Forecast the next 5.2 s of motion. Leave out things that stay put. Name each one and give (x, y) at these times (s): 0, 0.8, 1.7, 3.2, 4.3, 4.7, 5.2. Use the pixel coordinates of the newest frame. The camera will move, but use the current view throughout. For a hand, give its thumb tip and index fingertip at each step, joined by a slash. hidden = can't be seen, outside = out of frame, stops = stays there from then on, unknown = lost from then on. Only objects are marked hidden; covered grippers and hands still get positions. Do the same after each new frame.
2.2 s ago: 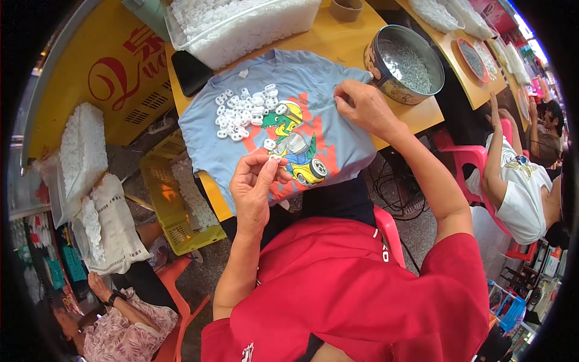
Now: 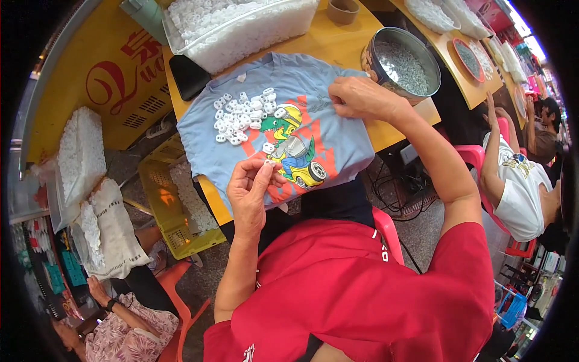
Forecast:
white plastic cord-lock plunger: (270, 162) (279, 157) (281, 158) (270, 151) (284, 179) (277, 158) (276, 164)
left hand: (266, 166)/(266, 163) (276, 163)/(275, 156) (279, 165)/(277, 158) (272, 157)/(274, 159) (281, 182)/(285, 185) (273, 163)/(279, 169) (270, 166)/(277, 176)
right hand: (342, 105)/(343, 100) (297, 151)/(289, 148) (292, 150)/(287, 152) (282, 148)/(282, 149) (297, 188)/(303, 180) (284, 168)/(290, 167) (290, 166)/(293, 161)

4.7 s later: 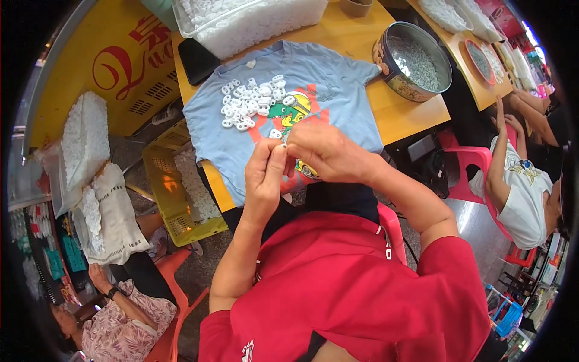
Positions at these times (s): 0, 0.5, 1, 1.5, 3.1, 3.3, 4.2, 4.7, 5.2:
white plastic cord-lock plunger: (284, 145) (283, 151) (293, 175) (277, 157) (257, 157) (266, 155) (271, 166) (264, 171) (259, 163)
white two-hole cord-lock shell: (275, 134) (275, 134) (275, 134) (275, 134) (269, 142) (270, 148) (277, 145) (277, 151) (280, 154)
left hand: (280, 150)/(286, 156) (277, 152)/(283, 163) (289, 178)/(293, 178) (272, 163)/(282, 168) (251, 159)/(259, 154) (264, 160)/(267, 154) (270, 170)/(270, 162) (263, 174)/(264, 167) (260, 166)/(260, 166)
right hand: (291, 154)/(297, 155) (297, 152)/(300, 148) (300, 178)/(305, 175) (284, 165)/(292, 162) (276, 138)/(266, 137) (277, 148)/(266, 139) (285, 141)/(270, 135) (288, 156)/(272, 138) (290, 160)/(274, 141)

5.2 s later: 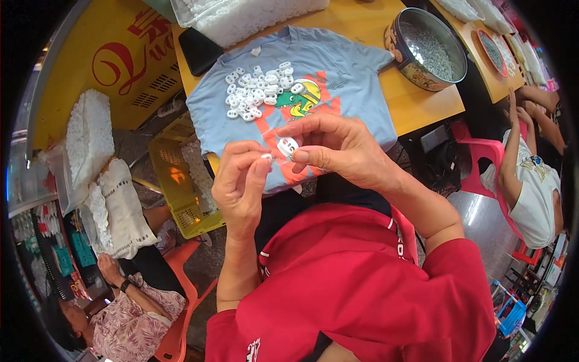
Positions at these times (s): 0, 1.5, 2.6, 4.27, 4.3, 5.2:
white plastic cord-lock plunger: (266, 157) (285, 154) hidden (294, 139) (294, 139) (276, 146)
white two-hole cord-lock shell: (288, 147) (285, 148) (304, 113) (295, 136) (295, 136) (316, 127)
left hand: (267, 159)/(267, 159) (285, 157)/(281, 165) (310, 160)/(302, 151) (291, 146)/(284, 139) (291, 146)/(284, 139) (285, 137)/(282, 134)
right hand: (299, 154)/(282, 133) (292, 148)/(285, 141) (312, 104)/(299, 108) (305, 137)/(299, 133) (306, 138)/(298, 133) (325, 118)/(316, 117)

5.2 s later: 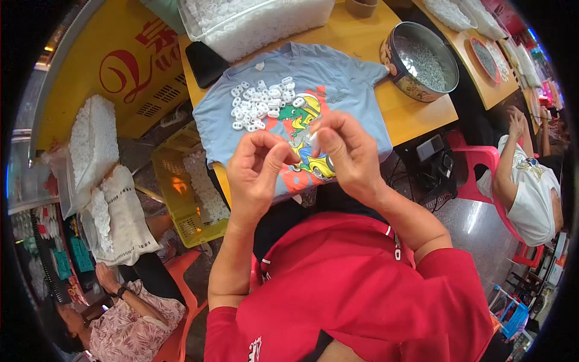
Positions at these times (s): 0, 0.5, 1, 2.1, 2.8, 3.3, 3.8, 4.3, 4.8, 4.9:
white plastic cord-lock plunger: (277, 159) (268, 163) (268, 163) (244, 174) (257, 158) (259, 151) (259, 152) (258, 152) (265, 156) (269, 155)
white two-hole cord-lock shell: (314, 140) outside hidden hidden hidden hidden hidden hidden hidden hidden
white two-hole cord-lock shell: (298, 102) (298, 102) (298, 102) (294, 105) (292, 120) (282, 141) (281, 146) (283, 144) (286, 139) (289, 139)
small metal spring: hidden hidden hidden hidden (261, 156) (263, 148) (264, 149) (263, 150) (271, 153) (274, 153)
left hand: (286, 150)/(283, 147) (255, 165)/(252, 164) (259, 165)/(257, 160) (244, 178)/(243, 171) (253, 166)/(254, 158) (255, 156)/(256, 147) (256, 159)/(257, 148) (255, 158)/(255, 149) (263, 161)/(263, 152) (267, 161)/(266, 152)
right hand: (323, 132)/(315, 131) outside (352, 21)/(346, 23) (304, 105)/(304, 98) (300, 112)/(296, 117) (293, 141)/(285, 136) (288, 152)/(286, 141) (294, 143)/(284, 131) (295, 140)/(281, 132) (296, 136)/(282, 130)

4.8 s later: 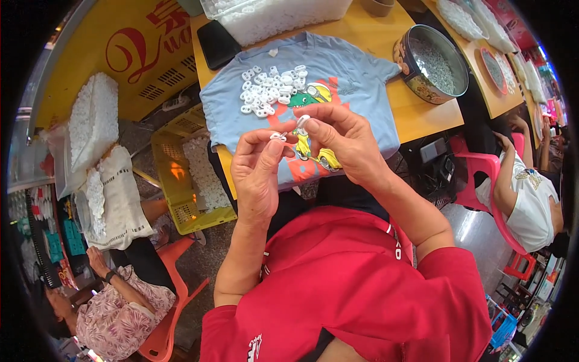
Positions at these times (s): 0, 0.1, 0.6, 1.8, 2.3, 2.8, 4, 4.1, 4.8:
white two-hole cord-lock shell: (302, 121) (305, 121) (299, 124) (298, 125) (295, 126) (294, 128) (283, 135) (282, 135) (272, 138)
right hand: (311, 123)/(296, 115) (312, 119)/(297, 113) (311, 124)/(295, 113) (307, 128)/(297, 116) (306, 128)/(293, 116) (305, 129)/(292, 120) (292, 136)/(280, 128) (291, 136)/(279, 128) (282, 144)/(271, 135)

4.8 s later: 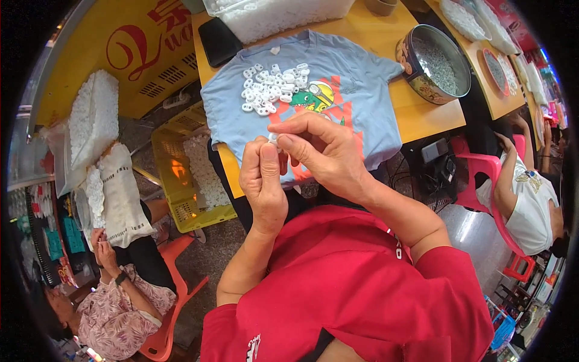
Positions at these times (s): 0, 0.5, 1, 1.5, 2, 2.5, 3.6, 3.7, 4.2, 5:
white two-hole cord-lock shell: (273, 137) (269, 140) (268, 154) (199, 167) hidden hidden hidden hidden hidden hidden
small white plastic cord-lock piece: hidden hidden hidden hidden hidden hidden hidden hidden (300, 95) (296, 138)
left hand: (268, 147)/(278, 159) (262, 151)/(267, 138) (258, 163)/(281, 126) (193, 173)/(204, 155) (179, 181)/(174, 171) (192, 174)/(190, 159) (249, 164)/(252, 151) (251, 164)/(254, 152) (270, 138)/(274, 124) (295, 145)/(295, 139)
right hand: (284, 143)/(273, 133) (280, 140)/(268, 134) (279, 150)/(268, 147) (263, 166)/(250, 155) (323, 97)/(321, 91) (318, 85)/(318, 77) (307, 92)/(304, 87) (303, 90)/(300, 84) (305, 93)/(303, 99) (305, 139)/(301, 134)

